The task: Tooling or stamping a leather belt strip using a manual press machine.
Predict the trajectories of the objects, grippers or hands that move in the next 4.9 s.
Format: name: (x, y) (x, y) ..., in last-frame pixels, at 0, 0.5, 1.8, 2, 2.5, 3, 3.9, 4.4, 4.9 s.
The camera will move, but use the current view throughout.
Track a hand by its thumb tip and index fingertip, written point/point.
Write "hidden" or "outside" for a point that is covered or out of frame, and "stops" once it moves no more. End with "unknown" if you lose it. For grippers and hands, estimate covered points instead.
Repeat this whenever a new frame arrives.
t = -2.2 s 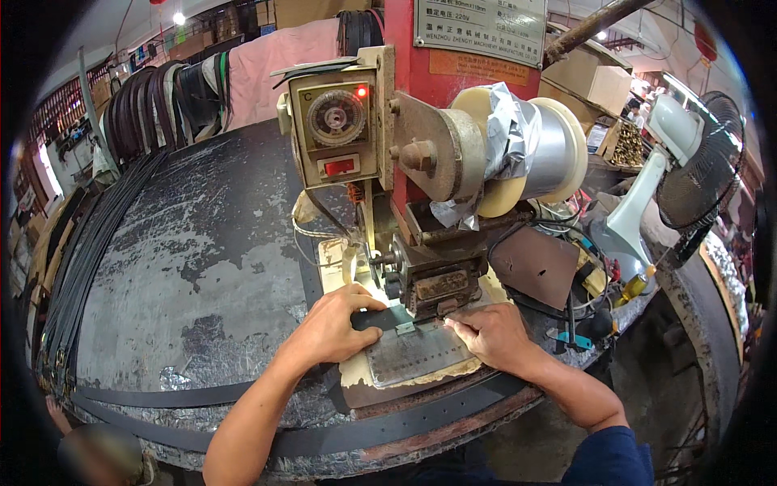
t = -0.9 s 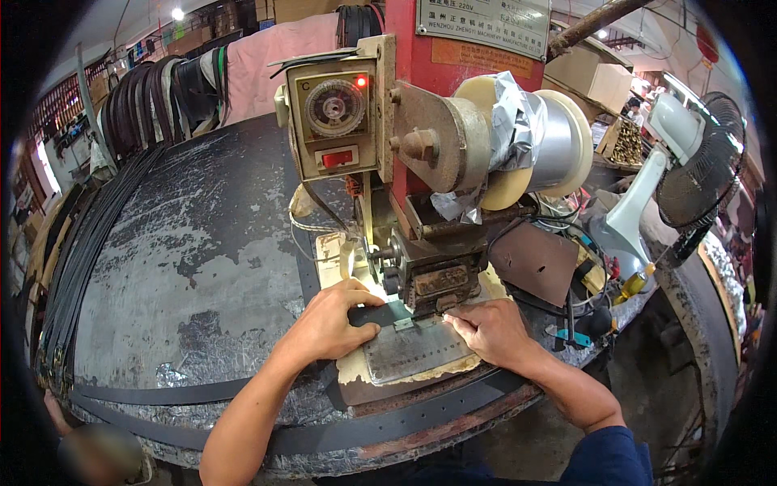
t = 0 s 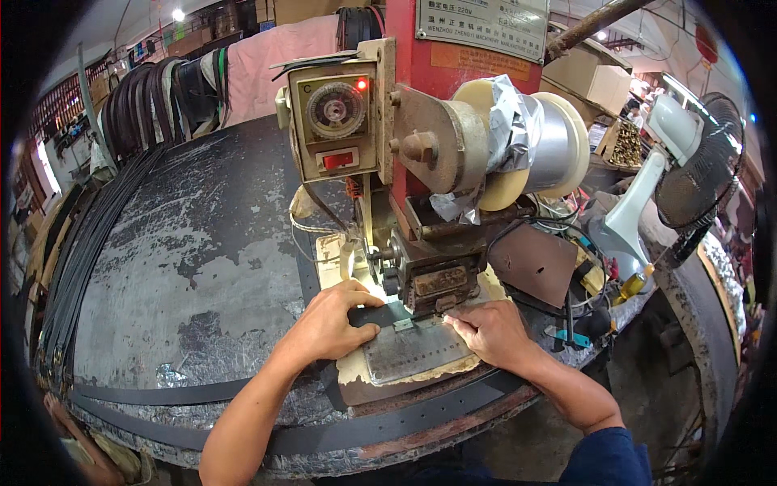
black leather belt strip: (231, 390) (232, 391) (236, 389) (236, 390) (236, 389) (232, 391) (221, 420) (204, 444) outside
left hand: (375, 330)/(376, 305) (372, 331)/(377, 307) (372, 334)/(375, 306) (372, 334)/(376, 306) (372, 332)/(375, 305) (374, 333)/(378, 305) (372, 325)/(374, 302) (357, 333)/(357, 309) (393, 417)/(388, 377)
right hand: (447, 324)/(450, 318) (449, 322)/(451, 312) (457, 308)/(448, 290) (457, 307)/(449, 288) (457, 306)/(455, 292) (455, 306)/(453, 291) (452, 302)/(452, 283) (501, 316)/(498, 297) (516, 348)/(494, 333)

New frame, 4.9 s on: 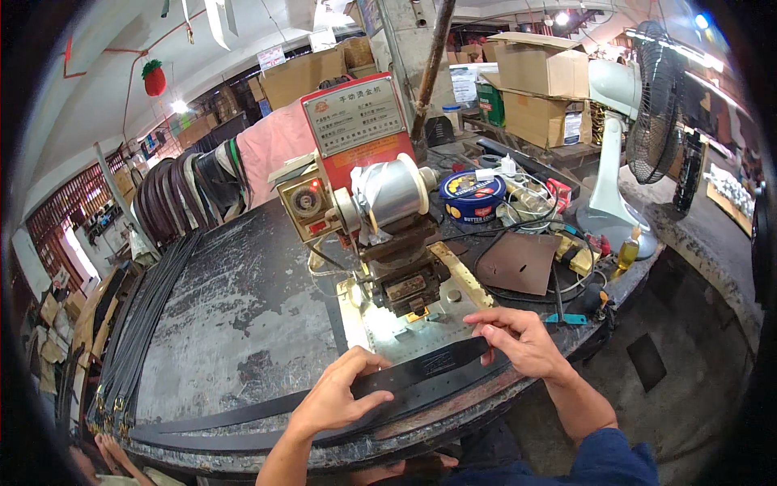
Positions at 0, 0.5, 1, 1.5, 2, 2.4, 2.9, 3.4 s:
black leather belt strip: (279, 406) (281, 404) (288, 396) (298, 396) (298, 369) (281, 385) (271, 389) (271, 389)
black leather belt strip: (334, 434) (334, 434) (334, 434) (355, 425) (349, 423) (344, 417) (284, 415) (256, 414)
left hand: (394, 398)/(387, 367) (403, 388)/(398, 358) (402, 383)/(398, 356) (402, 380)/(399, 351) (274, 333)/(284, 312) (279, 294)/(269, 293) (388, 374)/(374, 351) (363, 343)/(359, 327)
right hand: (481, 330)/(464, 323) (488, 316)/(474, 304) (488, 317)/(477, 302) (505, 365)/(503, 332) (508, 371)/(501, 346) (491, 366)/(481, 343) (446, 338)/(454, 318) (449, 323)/(454, 306)

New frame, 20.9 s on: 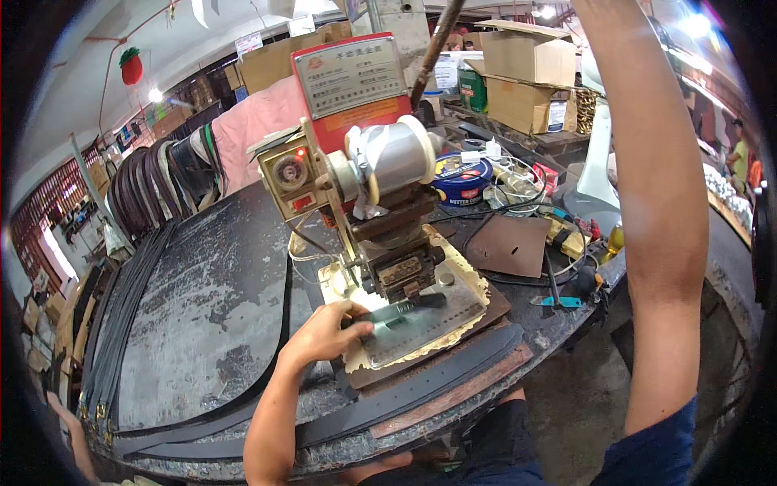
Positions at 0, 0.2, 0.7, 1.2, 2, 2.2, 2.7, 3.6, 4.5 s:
black leather belt strip: (239, 431) (240, 413) (275, 401) (295, 389) (301, 381) stops
rusty metal press lever: (439, 39) (431, 35) (416, 84) stops
left hand: (371, 325)/(363, 316) (386, 367)/(375, 337) (398, 384)/(381, 353) (400, 375)/(388, 346) stops

